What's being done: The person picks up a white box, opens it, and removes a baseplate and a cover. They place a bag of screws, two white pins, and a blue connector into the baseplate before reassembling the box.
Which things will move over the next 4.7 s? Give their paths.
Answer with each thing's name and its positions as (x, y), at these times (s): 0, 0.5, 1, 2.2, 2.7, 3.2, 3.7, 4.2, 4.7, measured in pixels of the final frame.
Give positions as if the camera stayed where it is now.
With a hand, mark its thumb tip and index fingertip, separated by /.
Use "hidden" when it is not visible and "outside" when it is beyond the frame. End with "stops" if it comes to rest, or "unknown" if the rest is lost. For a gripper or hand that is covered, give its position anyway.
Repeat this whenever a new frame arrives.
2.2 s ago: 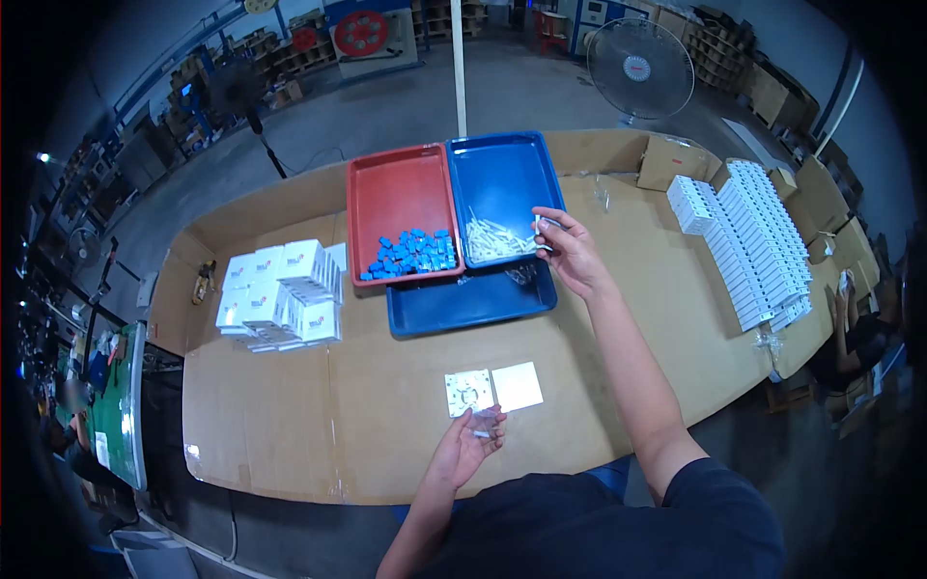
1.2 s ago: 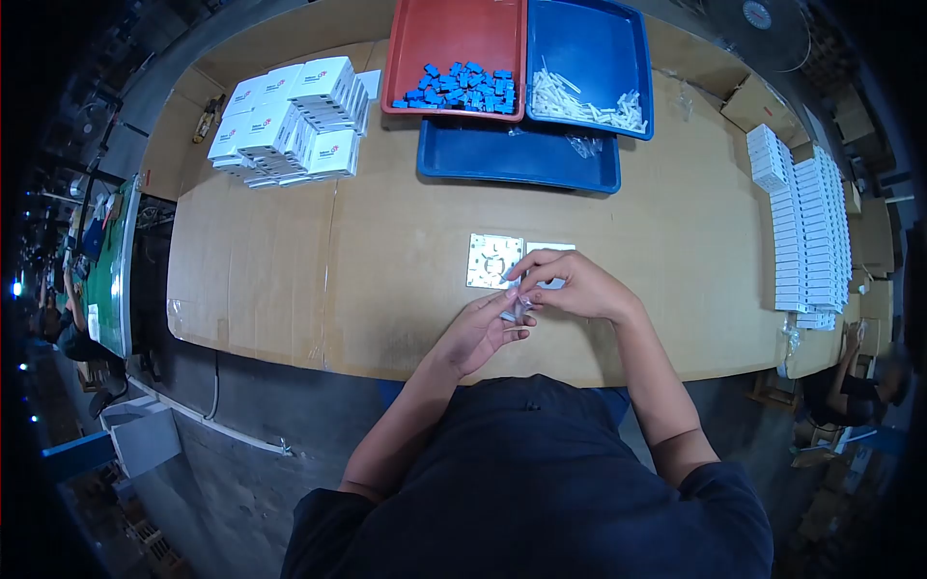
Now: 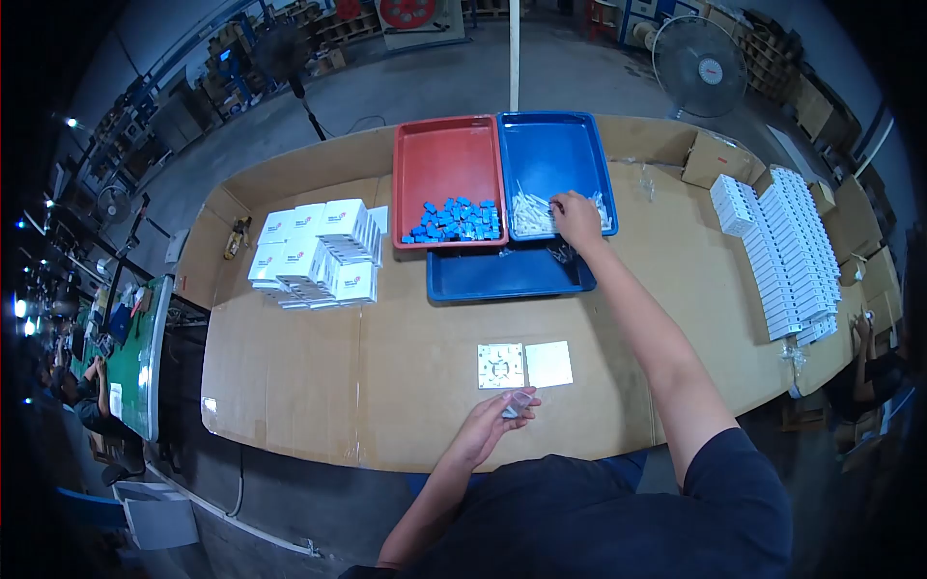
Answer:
small clear bag of screws: (516, 405) (512, 408) (517, 394) (531, 392) (520, 383) stops
white plastic pin: hidden (549, 178) (549, 341) (533, 373) hidden hidden hidden hidden hidden
left hand: (506, 394)/(529, 392) (503, 398)/(526, 393) (500, 380)/(529, 378) (519, 383)/(540, 386) (511, 377)/(513, 371) stops
right hand: (554, 206)/(555, 204) (554, 188)/(552, 187) (559, 335)/(555, 330) (542, 384)/(544, 382) (525, 376)/(520, 359) (524, 375)/(521, 370) stops

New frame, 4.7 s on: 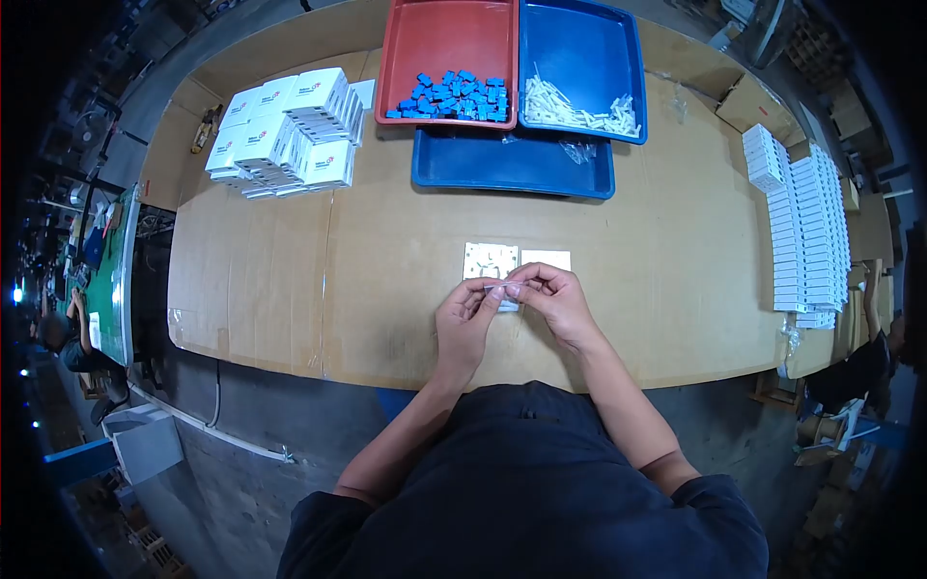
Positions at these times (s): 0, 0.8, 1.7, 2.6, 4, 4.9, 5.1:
small clear bag of screws: (505, 297) (513, 301) (514, 297) (515, 292) (504, 295) (498, 273) (496, 271)
left hand: (497, 290)/(498, 283) (497, 289)/(504, 285) (496, 287)/(508, 285) (501, 292)/(501, 282) (488, 286)/(487, 270) (491, 279)/(490, 263) (484, 275)/(485, 262)
right hand: (511, 289)/(509, 284) (524, 288)/(520, 284) (532, 298)/(525, 291) (515, 302)/(516, 288) (514, 289)/(506, 286) (517, 277)/(509, 267) (513, 276)/(512, 264)

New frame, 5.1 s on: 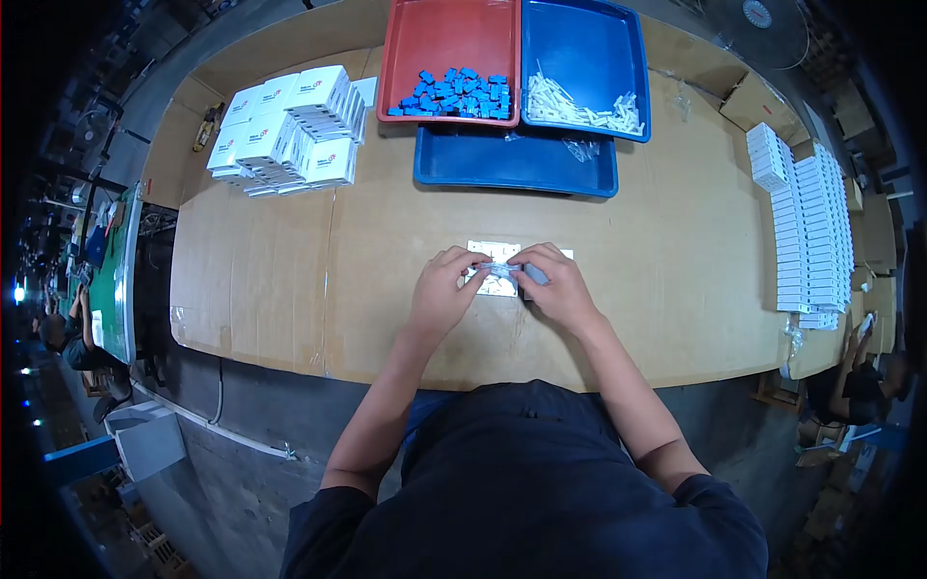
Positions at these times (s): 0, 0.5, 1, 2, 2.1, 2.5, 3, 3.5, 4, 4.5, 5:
blue connector: hidden hidden hidden hidden hidden hidden hidden (528, 13) (556, 153) (495, 243) (471, 250)
left hand: (486, 274)/(487, 260) (483, 278)/(481, 269) (484, 280)/(480, 272) (479, 288)/(481, 272) (479, 292)/(483, 276) (485, 297)/(474, 256) (490, 298)/(468, 244) (492, 299)/(472, 245) (489, 298)/(466, 244) (486, 298)/(462, 238) (485, 298)/(462, 235)
right hand: (515, 275)/(514, 263) (511, 280)/(513, 273) (509, 281)/(511, 274) (515, 275)/(514, 273) (514, 273)/(511, 271) (501, 230)/(502, 229) (435, 80)/(425, 70) (522, 32)/(538, 27) (564, 160)/(562, 149) (496, 252)/(495, 233) (476, 264)/(472, 238)

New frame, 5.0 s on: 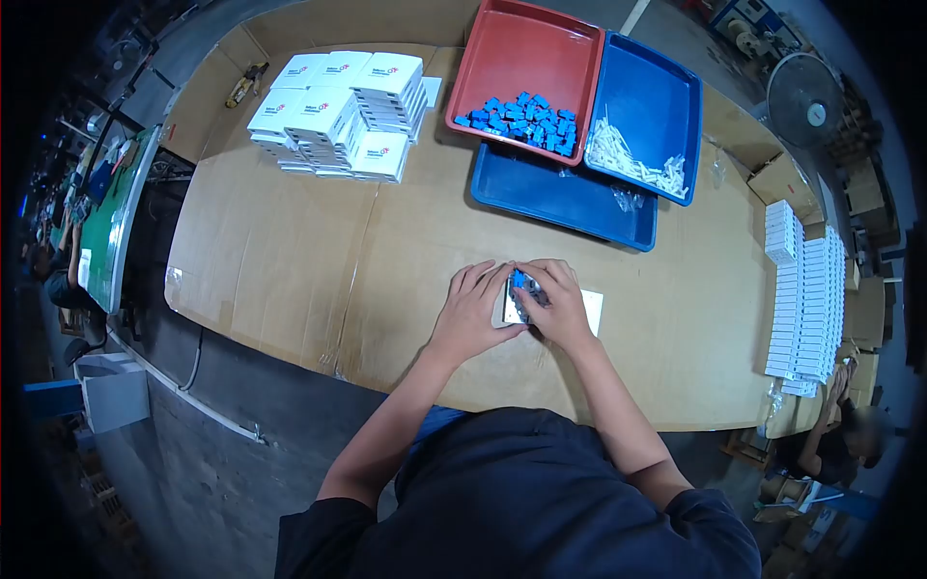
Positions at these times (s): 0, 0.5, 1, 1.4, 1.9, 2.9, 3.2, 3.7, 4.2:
small clear bag of screws: hidden hidden hidden hidden hidden (533, 297) (539, 296) (541, 290) (514, 305)
blue connector: (519, 279) (517, 279) (517, 275) (519, 273) (515, 275) (520, 275) (530, 274) (538, 264) (545, 322)
white square baseplate: (524, 300) (524, 300) (524, 300) (524, 300) (524, 300) (531, 292) (539, 292) (539, 286) (512, 307)
white square cover with logo: (588, 313) (588, 313) (588, 313) (588, 313) (588, 313) (584, 316) (591, 318) (605, 302) (620, 302)
left hand: (521, 328)/(514, 264) (521, 326)/(513, 262) (521, 325)/(511, 261) (519, 326)/(514, 262) (517, 325)/(513, 261) (541, 325)/(515, 278) (555, 326)/(525, 272) (546, 323)/(529, 269) (499, 289)/(516, 267)
right hand: (521, 294)/(522, 269) (521, 291)/(523, 275) (520, 291)/(522, 278) (519, 292)/(519, 277) (517, 304)/(516, 280) (588, 345)/(591, 312) (597, 337)/(597, 320) (607, 309)/(624, 284) (627, 305)/(618, 269)

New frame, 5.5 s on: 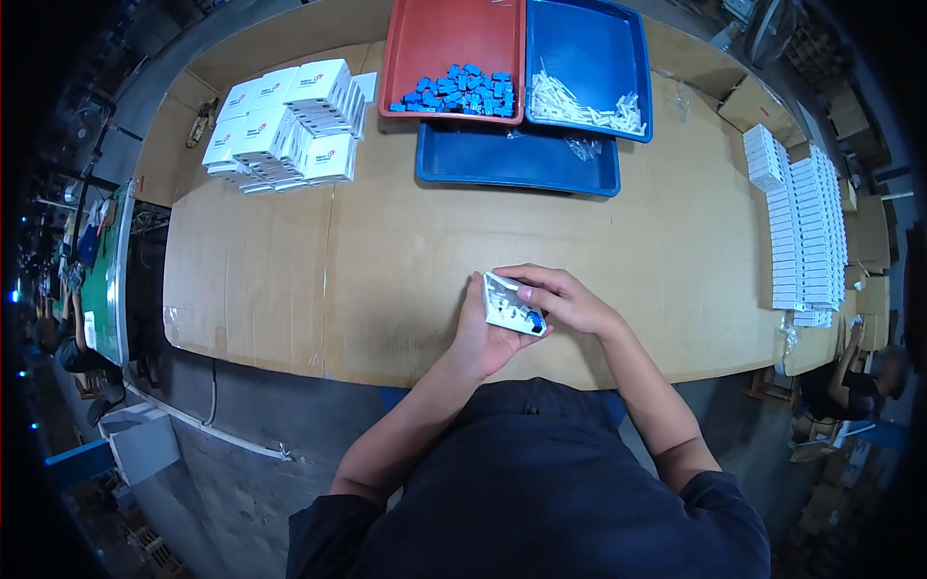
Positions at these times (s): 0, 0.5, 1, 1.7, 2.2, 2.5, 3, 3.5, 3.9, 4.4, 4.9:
blue connector: (536, 321) (535, 322) (535, 332) (532, 329) hidden hidden hidden (546, 329) (545, 327) (541, 335) (545, 340)
white square baseplate: (511, 307) (513, 308) (512, 313) (511, 316) (498, 313) (497, 326) (504, 312) (520, 308) (519, 308) (516, 317) (521, 321)
white square cover with logo: (514, 285) (513, 282) (513, 286) (511, 290) (517, 311) (517, 321) (532, 303) (539, 268) (522, 280) (517, 292) (521, 294)
right hand: (519, 293)/(497, 275) (514, 282)/(498, 276) (512, 287)/(500, 291) (505, 289)/(508, 307) (509, 346)/(503, 282) (515, 370)/(501, 293) (533, 351)/(523, 268) (558, 271)/(523, 244) (534, 294)/(508, 265) (525, 304)/(502, 279) (527, 297)/(508, 283)

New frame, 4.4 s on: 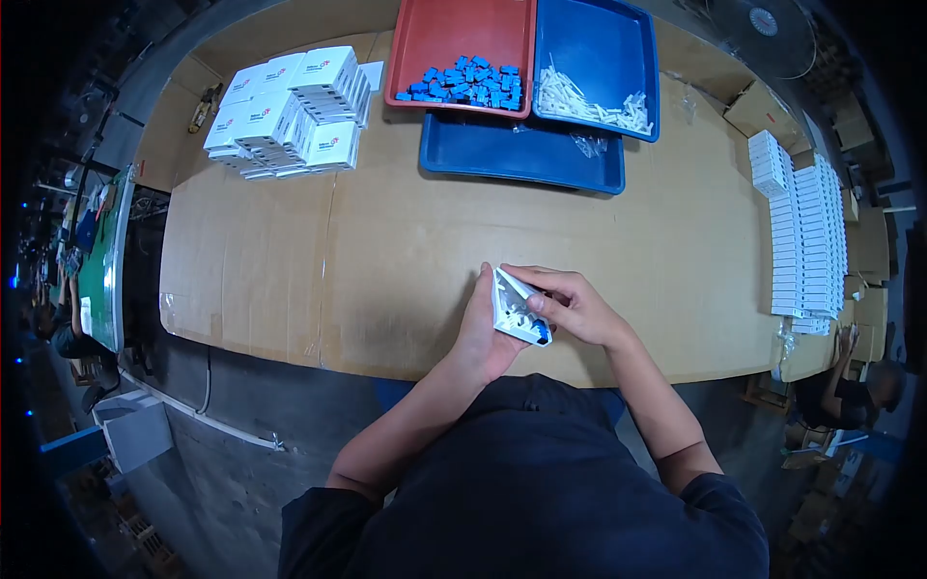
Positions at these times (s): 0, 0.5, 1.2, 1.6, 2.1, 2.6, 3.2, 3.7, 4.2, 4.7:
white square baseplate: (517, 311) (522, 316) (518, 321) (508, 327) (526, 329) (548, 310) (545, 277) (552, 281) (548, 311) (545, 306)
white square cover with logo: (520, 285) (523, 288) (520, 298) (528, 323) (532, 326) (554, 325) (544, 294) (547, 296) (549, 323) (544, 318)
left hand: (485, 267)/(531, 268) (494, 271)/(536, 277) (487, 280)/(531, 283) (489, 282)/(529, 279) (514, 284)/(541, 282) (550, 329)/(552, 286) (511, 280)/(500, 239) (533, 298)/(520, 251) (545, 334)/(550, 294) (544, 330)/(551, 289)
right hand: (528, 298)/(504, 272) (529, 292)/(510, 277) (526, 309)/(506, 281) (526, 363)/(511, 292) (533, 355)/(519, 289) (581, 318)/(570, 281) (559, 312)/(563, 275) (567, 305)/(565, 269) (564, 336)/(560, 294) (556, 328)/(558, 289)

